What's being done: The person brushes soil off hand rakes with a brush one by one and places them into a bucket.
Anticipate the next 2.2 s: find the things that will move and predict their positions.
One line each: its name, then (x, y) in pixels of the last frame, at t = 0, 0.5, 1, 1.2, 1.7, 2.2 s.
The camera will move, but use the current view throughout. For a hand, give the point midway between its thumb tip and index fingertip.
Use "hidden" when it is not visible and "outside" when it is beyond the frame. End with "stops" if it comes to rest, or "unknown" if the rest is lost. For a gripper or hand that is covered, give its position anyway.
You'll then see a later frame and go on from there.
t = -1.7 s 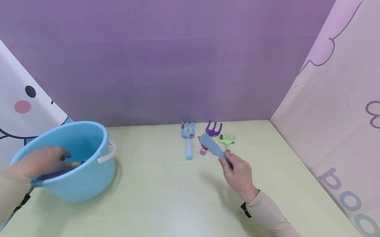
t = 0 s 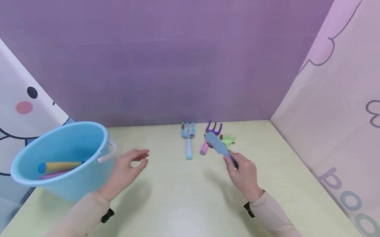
left hand: (147, 156) (179, 147) (190, 148) (190, 148) (187, 147) (181, 146)

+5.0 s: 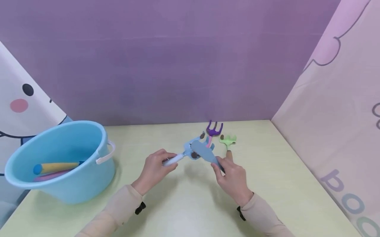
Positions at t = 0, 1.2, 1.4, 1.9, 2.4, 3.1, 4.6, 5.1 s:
right hand: (213, 162) (215, 167) (216, 166) (215, 164) (209, 167) (207, 167) (213, 160) (210, 164)

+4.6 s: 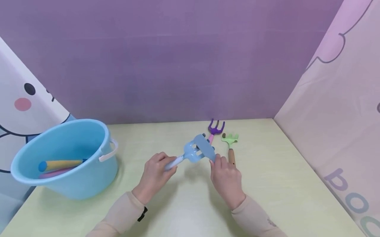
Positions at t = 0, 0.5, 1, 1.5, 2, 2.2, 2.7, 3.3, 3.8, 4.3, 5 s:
blue scrub brush: (208, 151) (206, 149) (202, 152) (198, 156) (200, 158) (199, 163) (199, 162) (202, 157) (200, 156) (200, 156) (205, 153)
light blue hand rake: (185, 156) (183, 156) (182, 156) (181, 157) (182, 159) (182, 159) (181, 159) (183, 161) (182, 161) (182, 162) (181, 164)
left hand: (175, 164) (172, 164) (171, 164) (171, 164) (172, 166) (172, 166) (170, 166) (172, 168) (171, 168) (170, 169) (169, 171)
right hand: (214, 159) (212, 163) (208, 165) (205, 169) (205, 170) (204, 172) (204, 171) (209, 170) (206, 168) (205, 168) (209, 163)

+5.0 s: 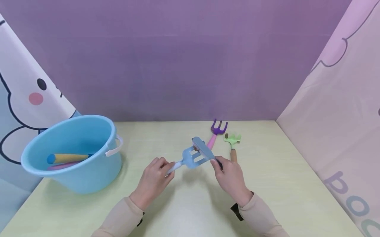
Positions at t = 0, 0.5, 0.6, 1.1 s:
blue scrub brush: (207, 152) (213, 148) (217, 145) (219, 145)
light blue hand rake: (183, 162) (180, 157) (179, 155) (172, 150)
left hand: (172, 168) (170, 165) (170, 164) (167, 158)
right hand: (210, 162) (215, 159) (218, 157) (221, 157)

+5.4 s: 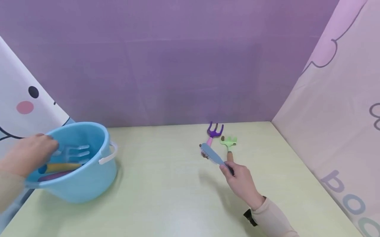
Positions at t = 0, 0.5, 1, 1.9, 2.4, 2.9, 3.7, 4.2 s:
blue scrub brush: (217, 158) (215, 159) (212, 160) (211, 160) (212, 159) (217, 159) (230, 157) hidden
light blue hand rake: (59, 153) (65, 155) (66, 155) (34, 175) stops
left hand: (50, 161) (60, 158) (60, 161) (60, 158) (59, 152) (98, 152) (191, 155) unknown
right hand: (220, 168) (218, 170) (215, 169) (215, 170) (216, 169) (221, 169) (232, 166) unknown

